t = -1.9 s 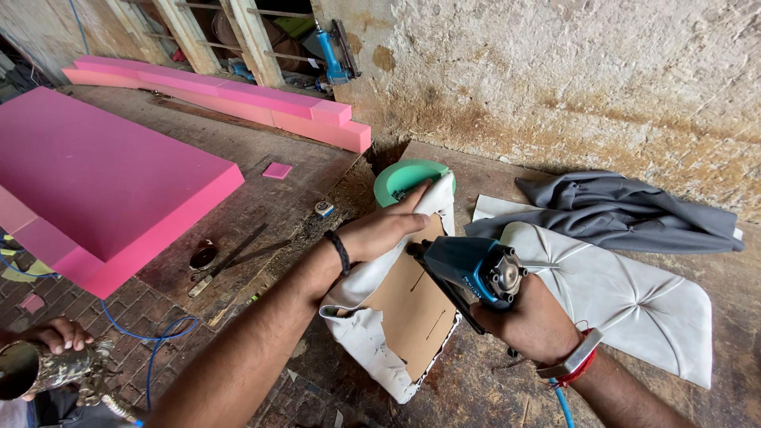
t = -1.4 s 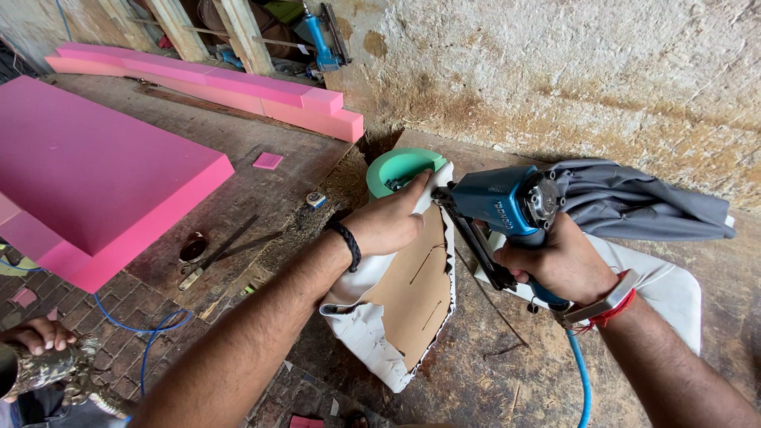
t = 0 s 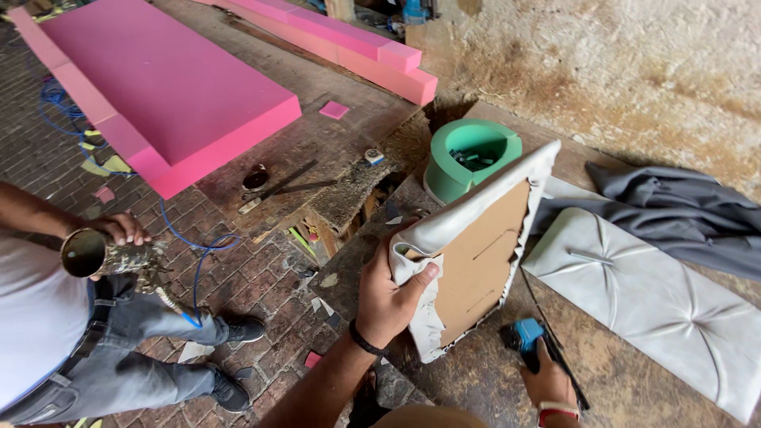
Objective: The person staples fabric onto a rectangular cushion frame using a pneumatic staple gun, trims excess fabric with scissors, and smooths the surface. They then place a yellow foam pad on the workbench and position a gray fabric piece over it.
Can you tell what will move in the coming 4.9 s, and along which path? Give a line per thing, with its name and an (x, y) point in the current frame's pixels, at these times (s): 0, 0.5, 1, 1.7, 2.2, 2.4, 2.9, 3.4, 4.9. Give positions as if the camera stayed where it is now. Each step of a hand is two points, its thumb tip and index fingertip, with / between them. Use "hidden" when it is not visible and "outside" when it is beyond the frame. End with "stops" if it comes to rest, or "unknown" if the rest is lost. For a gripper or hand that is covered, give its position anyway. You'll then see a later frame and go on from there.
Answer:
blue pneumatic staple gun: (535, 347) (525, 349) (510, 353) (510, 353) (510, 353) (515, 354) (524, 355) (428, 286) (452, 348)
white tufted cushion panel: (473, 256) (424, 245) (424, 227) (454, 245) (451, 232) (453, 228) (444, 220) (440, 214) (441, 209)
left hand: (432, 266)/(416, 230) (370, 228)/(361, 196) (367, 231)/(369, 189) (391, 256)/(396, 211) (383, 245)/(383, 200) (389, 221)/(390, 179) (388, 206)/(385, 163) (392, 208)/(392, 161) (393, 198)/(391, 169)
right hand: (521, 367)/(543, 334) (411, 286)/(413, 248) (378, 222)/(379, 233) (417, 271)/(412, 273) (382, 287)/(386, 264) (409, 271)/(408, 260) (505, 371)/(537, 352) (419, 312)/(429, 302) (419, 187)/(408, 200)

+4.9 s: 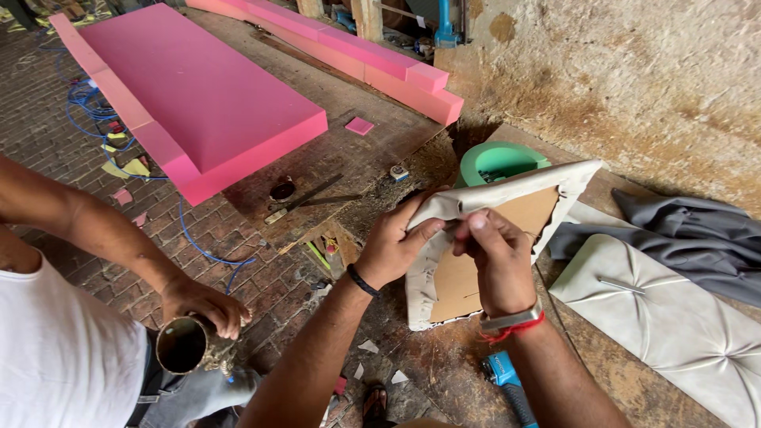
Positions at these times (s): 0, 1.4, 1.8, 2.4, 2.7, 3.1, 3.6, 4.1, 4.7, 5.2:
blue pneumatic staple gun: (509, 383) (521, 379) (525, 332) (486, 271) (498, 263) (496, 266) (512, 268) (525, 268) (513, 277) (547, 257)
white tufted cushion panel: (493, 238) (470, 235) (467, 231) (471, 226) (473, 228) (471, 233) (472, 235) (478, 237) (479, 237) (475, 242)
left hand: (442, 223)/(438, 194) (422, 227)/(419, 187) (426, 221)/(421, 181) (428, 228)/(427, 182) (437, 232)/(430, 185) (445, 198)/(463, 175) (459, 213)/(469, 172) (452, 230)/(468, 180) (446, 234)/(471, 178) (453, 238)/(469, 181)
right hand: (475, 216)/(460, 227) (511, 403)/(534, 374) (505, 347)/(518, 347) (468, 304)/(473, 263) (479, 296)/(487, 254) (480, 297)/(491, 258) (493, 301)/(503, 259) (502, 302)/(510, 257) (490, 311)/(499, 270) (523, 289)/(523, 261)

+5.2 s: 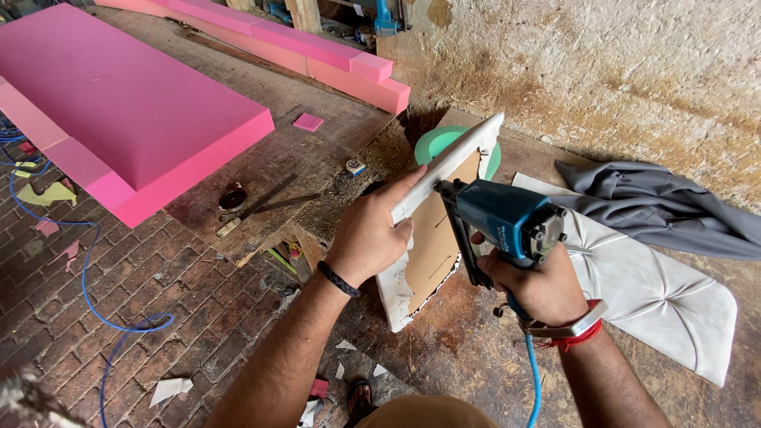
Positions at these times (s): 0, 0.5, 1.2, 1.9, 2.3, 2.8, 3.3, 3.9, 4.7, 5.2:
blue pneumatic staple gun: (502, 228) (526, 309) (586, 388) stops
white tufted cushion panel: (434, 224) (393, 217) (396, 359) (416, 321) stops
left hand: (412, 222)/(421, 164) (358, 214)/(343, 172) (260, 262)/(283, 286) (327, 351)/(317, 346) (375, 335)/(373, 322) (445, 312)/(444, 313) (446, 304)/(441, 280) (373, 320)/(369, 320) (376, 324)/(370, 324) (406, 345)/(391, 304)
right hand: (484, 262)/(480, 236) (517, 331)/(534, 303) (488, 347)/(469, 363) (490, 387)/(490, 381) (468, 369)/(472, 355) (453, 323)/(453, 316) (450, 318)/(456, 322) (455, 326)/(462, 323) (450, 324)/(461, 314) (453, 320)/(459, 311)

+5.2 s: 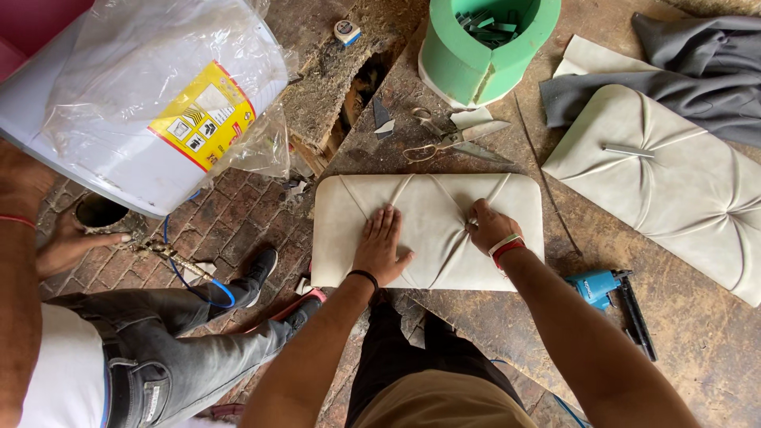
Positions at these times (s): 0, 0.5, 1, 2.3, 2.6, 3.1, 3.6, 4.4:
left hand: (413, 251)/(396, 208) (399, 287)/(385, 245) (447, 270)/(435, 260) (357, 272)/(344, 254) (375, 254)/(356, 221) (352, 233)/(318, 204) (269, 194)/(295, 185) (347, 256)/(327, 224)
right hand: (466, 224)/(475, 214) (461, 283)/(468, 245) (454, 242)/(448, 235) (436, 263)/(455, 215) (443, 252)/(468, 208) (482, 242)/(532, 215) (622, 231)/(583, 213) (525, 294)/(536, 271)

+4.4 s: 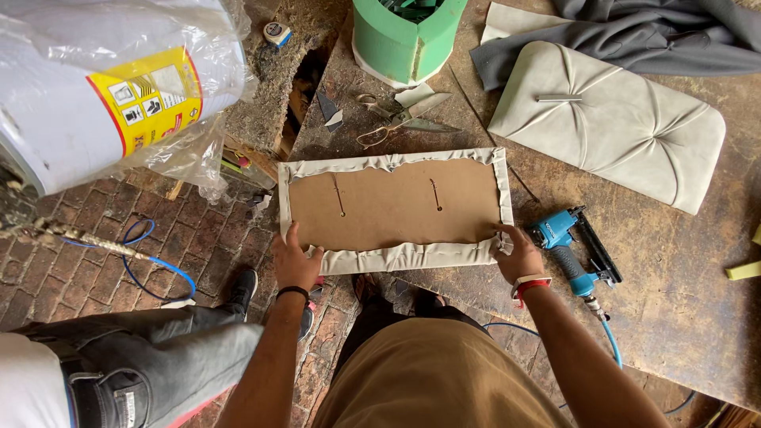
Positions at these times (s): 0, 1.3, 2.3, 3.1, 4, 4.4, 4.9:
blue pneumatic staple gun: (573, 247) (453, 209) (345, 207) (573, 222) (671, 261) stops
white tufted cushion panel: (395, 210) (396, 210) (396, 210) (396, 210) (390, 211) (495, 214) (702, 139)
left hand: (320, 249)/(293, 221) (386, 258)/(371, 216) (368, 261)/(369, 234) (363, 258)/(362, 239) (271, 247)/(266, 239) (334, 186)/(340, 179) (623, 87)/(590, 86)
right hand: (493, 247)/(499, 223) (457, 221)/(463, 229) (364, 219)/(373, 228) (554, 235)/(585, 206) (488, 230)/(497, 215) (654, 249)/(624, 243) outside

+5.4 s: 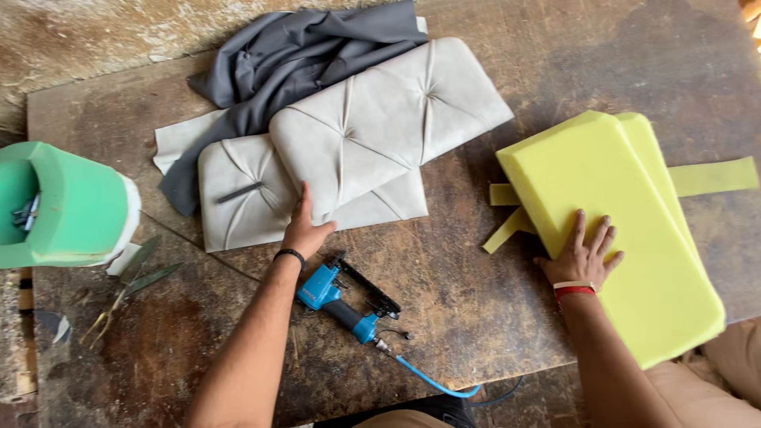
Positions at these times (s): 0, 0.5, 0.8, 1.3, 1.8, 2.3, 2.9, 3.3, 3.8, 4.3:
yellow foam pad on board: (609, 235) (618, 179) (336, 241) (198, 374) (186, 376) stops
gray fabric piece with white backing: (226, 128) (226, 128) (226, 128) (226, 128) (226, 128) (226, 128) (226, 128) (226, 128) (227, 100) outside
long thin metal needle rod: (202, 247) (202, 247) (202, 247) (202, 247) (202, 247) (194, 225) (198, 177) (200, 143) hidden hidden
left hand: (336, 223)/(301, 175) (346, 311)/(298, 290) (391, 346)/(393, 308) outside (236, 419)/(243, 410) (278, 391)/(284, 385) (272, 327)/(221, 297) (268, 331)/(217, 299) (258, 332)/(210, 301) (248, 325)/(215, 293)
right hand: (540, 264)/(586, 212) (636, 215)/(641, 184) (412, 299)/(391, 256) (200, 423)/(168, 420) (269, 272)/(272, 264) (248, 245)/(259, 230) (334, 236)/(335, 240) (280, 142)/(275, 137) (262, 70)/(261, 61) (165, 54)/(174, 52)

